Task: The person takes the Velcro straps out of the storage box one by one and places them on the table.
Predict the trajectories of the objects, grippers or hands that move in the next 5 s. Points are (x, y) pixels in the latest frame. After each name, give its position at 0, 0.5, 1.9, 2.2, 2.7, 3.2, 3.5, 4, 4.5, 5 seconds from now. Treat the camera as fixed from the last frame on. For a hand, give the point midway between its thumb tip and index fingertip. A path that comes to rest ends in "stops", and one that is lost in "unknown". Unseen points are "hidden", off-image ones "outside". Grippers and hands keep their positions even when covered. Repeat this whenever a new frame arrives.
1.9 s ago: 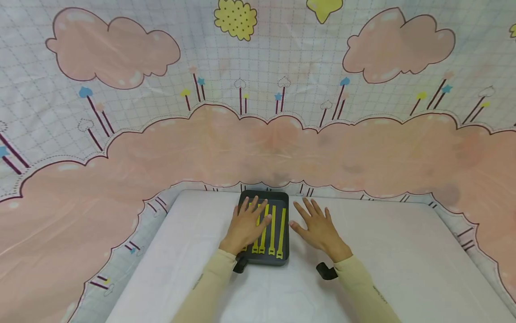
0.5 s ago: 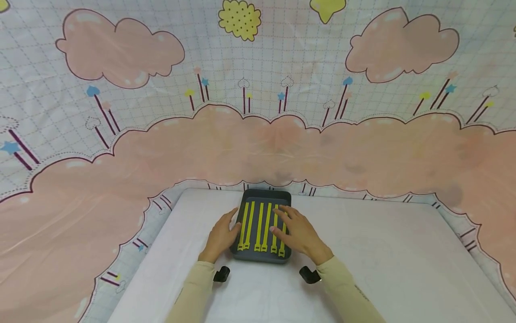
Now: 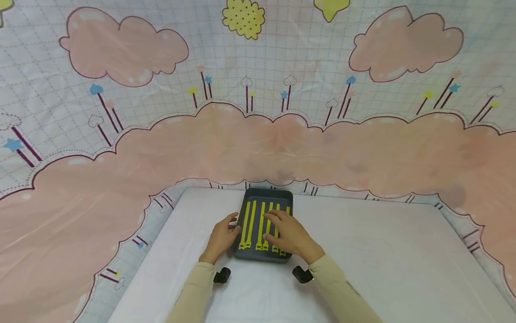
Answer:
right hand: (258, 225) (254, 224) (240, 216) (241, 216) (239, 220) (239, 223) stops

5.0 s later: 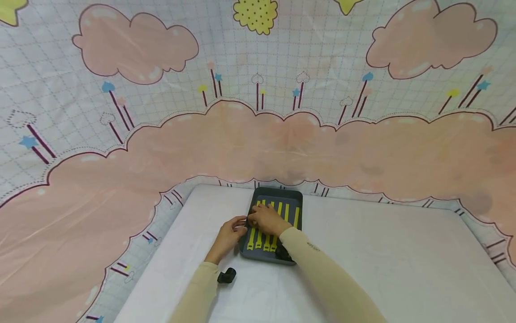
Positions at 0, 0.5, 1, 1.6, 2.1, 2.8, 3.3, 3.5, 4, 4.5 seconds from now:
yellow Velcro strap: (254, 227) (255, 227) (255, 228) (255, 228) (254, 227) (255, 220) (258, 216) (259, 215) (264, 209) (269, 207)
right hand: (247, 226) (248, 226) (248, 226) (248, 225) (246, 222) (248, 219) (249, 217) (250, 214) (255, 210) (259, 206)

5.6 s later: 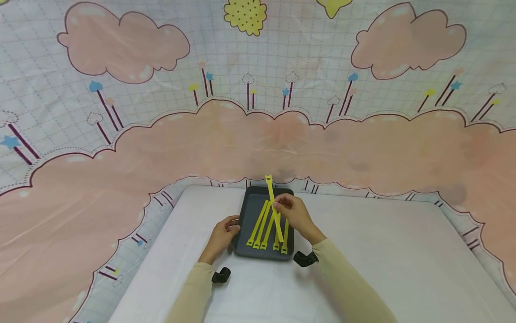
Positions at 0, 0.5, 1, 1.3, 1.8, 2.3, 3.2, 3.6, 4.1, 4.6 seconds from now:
yellow Velcro strap: (275, 209) (287, 213) (300, 214) (305, 213) (306, 217) (303, 220) (301, 215) (303, 219) (303, 225) (303, 225)
right hand: (268, 203) (280, 208) (296, 213) (304, 212) (305, 214) (300, 217) (298, 217) (297, 217) (299, 214) (301, 212)

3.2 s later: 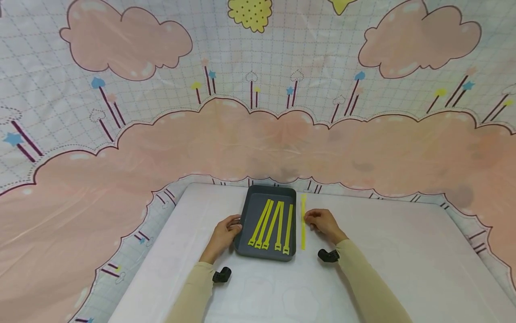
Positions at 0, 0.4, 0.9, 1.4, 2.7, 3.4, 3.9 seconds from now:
right hand: (300, 217) (299, 217) (302, 214) (303, 212) (288, 210) (271, 211) (260, 213)

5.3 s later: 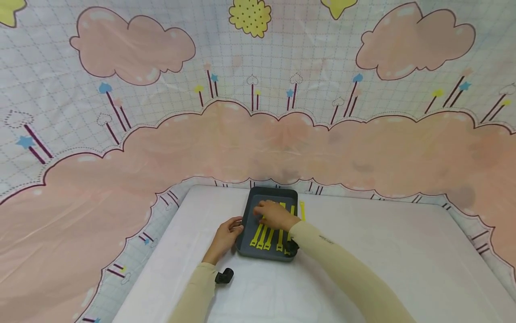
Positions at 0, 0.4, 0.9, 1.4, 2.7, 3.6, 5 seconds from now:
yellow Velcro strap: (260, 225) (260, 225) (259, 225) (256, 225) (256, 225) (255, 218) (269, 206)
right hand: (252, 220) (250, 223) (250, 224) (247, 222) (246, 222) (247, 217) (263, 206)

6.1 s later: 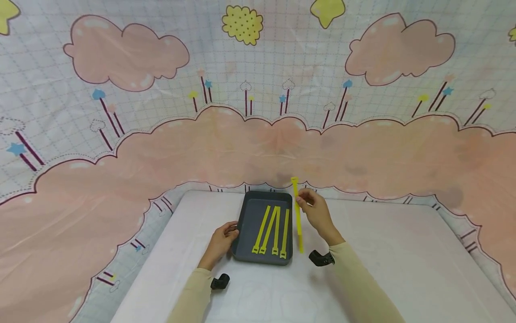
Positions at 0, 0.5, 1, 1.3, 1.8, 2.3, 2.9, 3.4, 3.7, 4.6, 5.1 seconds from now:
yellow Velcro strap: (298, 207) (309, 212) (314, 222) (314, 225) (312, 226) (311, 226) (308, 226) (309, 227) stops
right hand: (291, 197) (303, 203) (310, 214) (310, 218) (307, 220) (307, 220) (303, 221) (305, 223) (305, 223) (308, 216) (306, 213)

